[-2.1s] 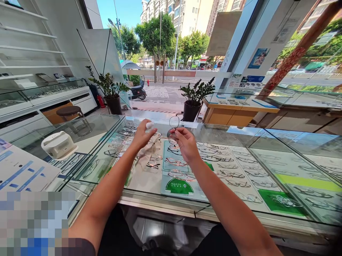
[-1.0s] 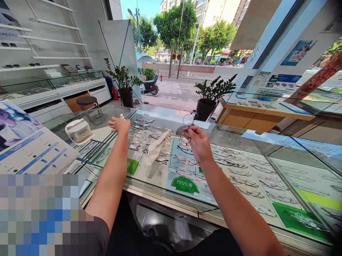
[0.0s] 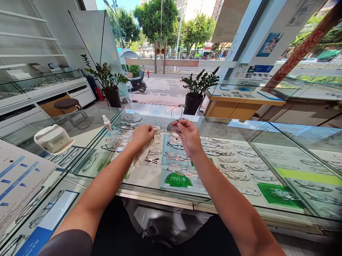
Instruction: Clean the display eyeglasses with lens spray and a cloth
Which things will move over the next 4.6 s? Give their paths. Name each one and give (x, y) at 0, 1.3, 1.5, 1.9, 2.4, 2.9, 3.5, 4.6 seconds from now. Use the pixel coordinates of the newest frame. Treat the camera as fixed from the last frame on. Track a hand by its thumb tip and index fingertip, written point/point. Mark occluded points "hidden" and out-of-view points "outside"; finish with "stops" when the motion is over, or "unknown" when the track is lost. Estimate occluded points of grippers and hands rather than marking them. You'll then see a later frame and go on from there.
beige cleaning cloth: (150, 144) (167, 145) (168, 145) (168, 146) (171, 145) (169, 143) (171, 142) (170, 145)
round thin-rimmed eyeglasses: (176, 121) (175, 122) (175, 121) (172, 123) (173, 122) (174, 123) (174, 123) (170, 125)
left hand: (153, 132)/(152, 133) (168, 128)/(168, 134) (169, 129)/(169, 137) (172, 131)/(169, 142) (174, 135)/(173, 141) (175, 136)/(175, 134) (171, 130)/(172, 138) (175, 139)/(168, 143)
right hand: (177, 123)/(178, 124) (175, 124)/(176, 125) (175, 124)/(176, 125) (173, 126)/(173, 126) (175, 126)/(175, 126) (174, 126)/(175, 127) (174, 125)/(175, 128) (171, 128)/(173, 131)

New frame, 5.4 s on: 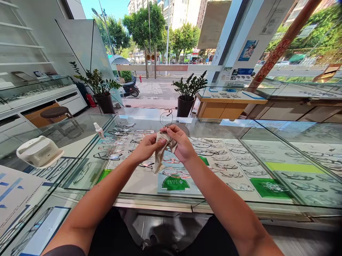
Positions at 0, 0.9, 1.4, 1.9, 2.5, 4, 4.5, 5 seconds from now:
beige cleaning cloth: (161, 149) (159, 149) (157, 150) (149, 145) (148, 145) stops
round thin-rimmed eyeglasses: (166, 127) (163, 127) (165, 128) (161, 130) (156, 135) stops
left hand: (168, 140)/(166, 143) (160, 132)/(164, 134) (165, 137)/(166, 135) (148, 122)/(156, 130) (153, 126)/(158, 133) (160, 136)/(157, 128) (159, 134)/(158, 135) (162, 137)/(157, 134)
right hand: (167, 129)/(169, 131) (164, 131)/(163, 133) (163, 132)/(164, 134) (163, 132)/(163, 136) (157, 138)/(158, 140) (156, 139)/(157, 143) (157, 137)/(157, 140) (157, 138)/(154, 137)

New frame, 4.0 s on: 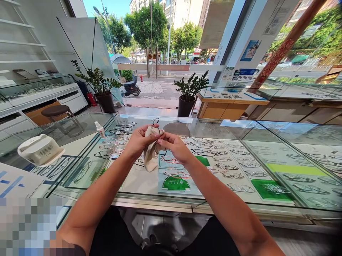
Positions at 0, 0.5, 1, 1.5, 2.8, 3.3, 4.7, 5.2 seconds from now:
beige cleaning cloth: (151, 148) (154, 147) (153, 147) (153, 148) (152, 152) (156, 148) (135, 149) (137, 158)
round thin-rimmed eyeglasses: (158, 137) (159, 134) (158, 135) (157, 137) (160, 138) (159, 134) (166, 129) (167, 129)
left hand: (162, 136)/(158, 127) (161, 134)/(159, 135) (163, 137)/(158, 134) (154, 126)/(152, 136) (162, 135)/(157, 133) (147, 121)/(149, 129) (137, 124)/(135, 130) (141, 124)/(138, 129)
right hand: (157, 139)/(159, 143) (159, 137)/(159, 140) (159, 138)/(156, 137) (156, 141)/(154, 140) (160, 139)/(159, 141) (161, 136)/(161, 139) (169, 129)/(169, 130) (170, 128)/(170, 131)

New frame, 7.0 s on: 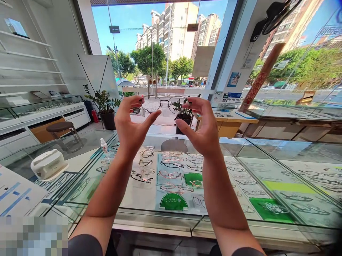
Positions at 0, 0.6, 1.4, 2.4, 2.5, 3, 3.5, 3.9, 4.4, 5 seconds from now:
round thin-rimmed eyeglasses: (165, 104) (167, 111) (167, 111) (168, 113) stops
left hand: (160, 112)/(143, 101) (163, 119)/(149, 109) (163, 119)/(151, 109) (162, 120)/(154, 112) (162, 121)/(154, 113) (164, 119)/(152, 111) (165, 119)/(154, 110) (167, 119)/(154, 111) stops
right hand: (176, 121)/(184, 100) (178, 120)/(183, 108) (179, 120)/(182, 111) (179, 122)/(184, 112) (179, 122)/(185, 113) (180, 120)/(183, 111) (181, 120)/(182, 110) (181, 121)/(181, 111) stops

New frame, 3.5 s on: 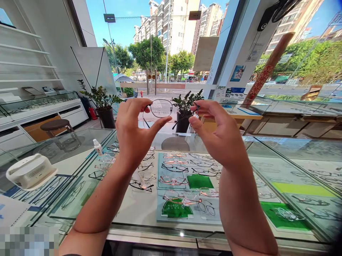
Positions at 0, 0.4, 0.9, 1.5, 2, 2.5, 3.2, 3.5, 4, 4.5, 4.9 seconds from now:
round thin-rimmed eyeglasses: (174, 107) (175, 108) (176, 108) (176, 109) (173, 106) (172, 105) (173, 105) (174, 106) (171, 102) stops
left hand: (169, 117)/(154, 105) (172, 118)/(155, 107) (172, 118)/(156, 107) (171, 118)/(157, 107) (167, 116)/(154, 103) (165, 116)/(153, 104) (166, 115)/(153, 103) (169, 116)/(154, 104) (165, 113)/(152, 97) (161, 110)/(147, 91) (162, 112)/(145, 94)
right hand: (190, 118)/(191, 105) (190, 119)/(190, 107) (190, 120)/(190, 108) (190, 120)/(191, 109) (189, 118)/(193, 105) (187, 117)/(192, 104) (189, 116)/(192, 104) (191, 116)/(191, 102) (188, 114)/(191, 98) (183, 114)/(186, 97) (202, 106)/(194, 98)

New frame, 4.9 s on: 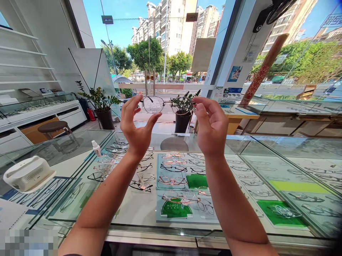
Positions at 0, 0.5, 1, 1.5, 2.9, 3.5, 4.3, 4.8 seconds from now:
round thin-rimmed eyeglasses: (167, 104) (169, 104) (170, 104) (170, 105) (169, 107) (171, 109) (174, 122) (188, 140)
left hand: (159, 113)/(143, 96) (161, 114)/(146, 95) (162, 114)/(147, 95) (164, 117)/(147, 98) (162, 115)/(150, 102) (168, 117)/(149, 104) (178, 133)/(166, 111) (184, 149)/(178, 118)
right hand: (198, 106)/(190, 99) (200, 104)/(193, 105) (200, 104)/(193, 106) (202, 101)/(195, 104) (195, 103)/(191, 107) (191, 105)/(189, 108) (181, 123)/(181, 126) (189, 140)/(189, 141)

